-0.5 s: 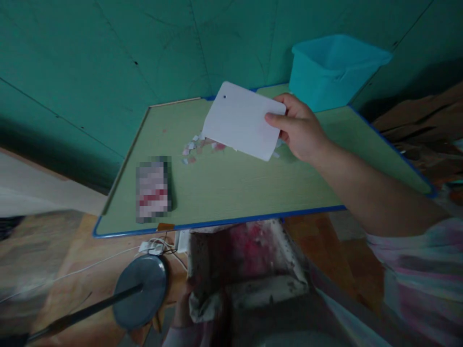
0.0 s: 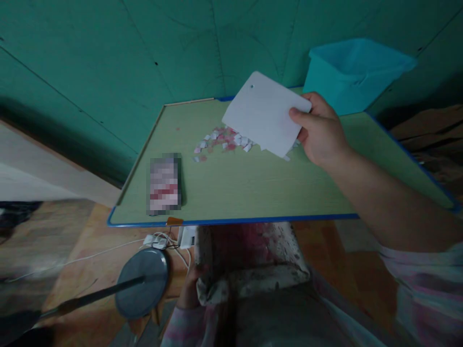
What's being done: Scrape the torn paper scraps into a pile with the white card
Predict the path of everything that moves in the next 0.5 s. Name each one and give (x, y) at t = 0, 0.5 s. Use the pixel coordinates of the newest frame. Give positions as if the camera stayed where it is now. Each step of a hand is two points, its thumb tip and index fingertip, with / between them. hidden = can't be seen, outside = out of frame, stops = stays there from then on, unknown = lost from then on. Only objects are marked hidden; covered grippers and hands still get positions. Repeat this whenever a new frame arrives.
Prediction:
right hand: (288, 112)/(292, 107) (293, 108)/(299, 101)

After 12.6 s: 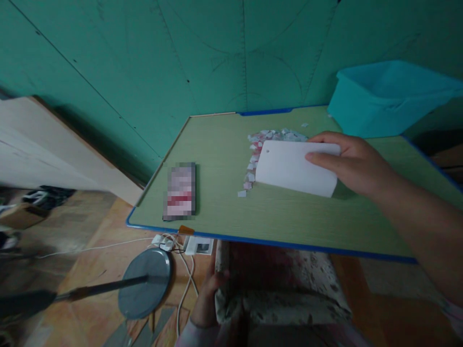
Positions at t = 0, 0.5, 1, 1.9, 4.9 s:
white plastic card: (297, 168) (301, 173) (295, 177) (278, 190) (299, 157)
torn paper scraps: (273, 137) (275, 141) (276, 143) (282, 148) (259, 150)
left hand: (227, 271)/(225, 249) (227, 265)/(222, 245) (227, 272)/(224, 254) (224, 270)/(218, 260) unknown
right hand: (304, 157)/(303, 153) (305, 159)/(303, 155) (300, 165)/(297, 160) (287, 179)/(283, 175) (310, 146)/(309, 142)

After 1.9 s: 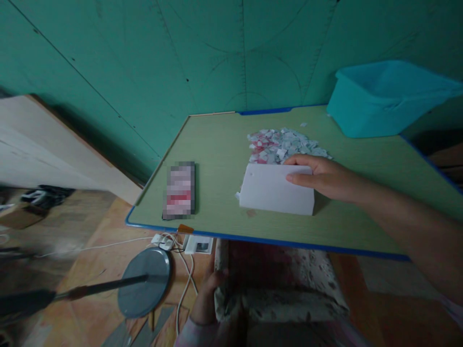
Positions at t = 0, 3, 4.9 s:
white plastic card: (277, 189) (298, 157) (305, 157)
torn paper scraps: (281, 147) (258, 149) (261, 149)
right hand: (286, 178)/(282, 175) (309, 145)/(308, 141) (315, 144)/(315, 142)

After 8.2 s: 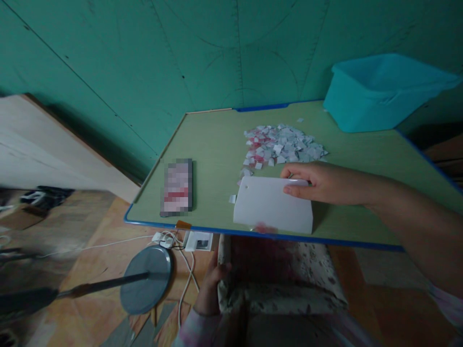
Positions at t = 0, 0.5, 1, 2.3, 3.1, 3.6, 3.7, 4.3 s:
white plastic card: (273, 204) (273, 209) (274, 209) (278, 175) (275, 197) (273, 205) (272, 180) (276, 173)
torn paper scraps: (281, 146) (282, 146) (282, 146) (272, 140) (278, 146) (273, 138) stops
right hand: (284, 191)/(286, 189) (285, 197)/(284, 195) (288, 199)/(286, 197) (289, 162)/(283, 160) (284, 183)/(285, 185) (284, 188)/(282, 188) (289, 167)/(286, 168) (287, 160)/(285, 160)

